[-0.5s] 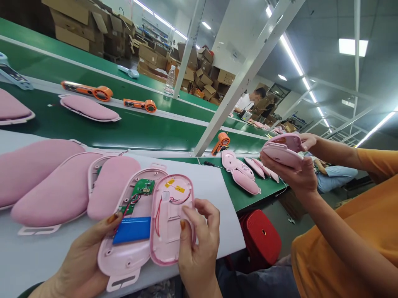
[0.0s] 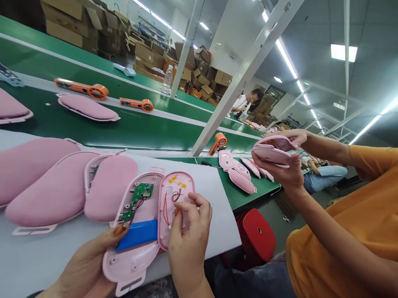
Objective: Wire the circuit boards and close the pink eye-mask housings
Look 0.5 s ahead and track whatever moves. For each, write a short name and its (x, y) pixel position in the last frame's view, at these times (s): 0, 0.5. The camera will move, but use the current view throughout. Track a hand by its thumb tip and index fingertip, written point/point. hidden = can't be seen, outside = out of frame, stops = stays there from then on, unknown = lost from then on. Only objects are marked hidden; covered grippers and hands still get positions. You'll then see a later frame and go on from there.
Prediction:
open pink eye-mask housing with circuit board: (148, 223) (136, 224)
right hand: (184, 214)/(174, 206) (172, 216)/(160, 214)

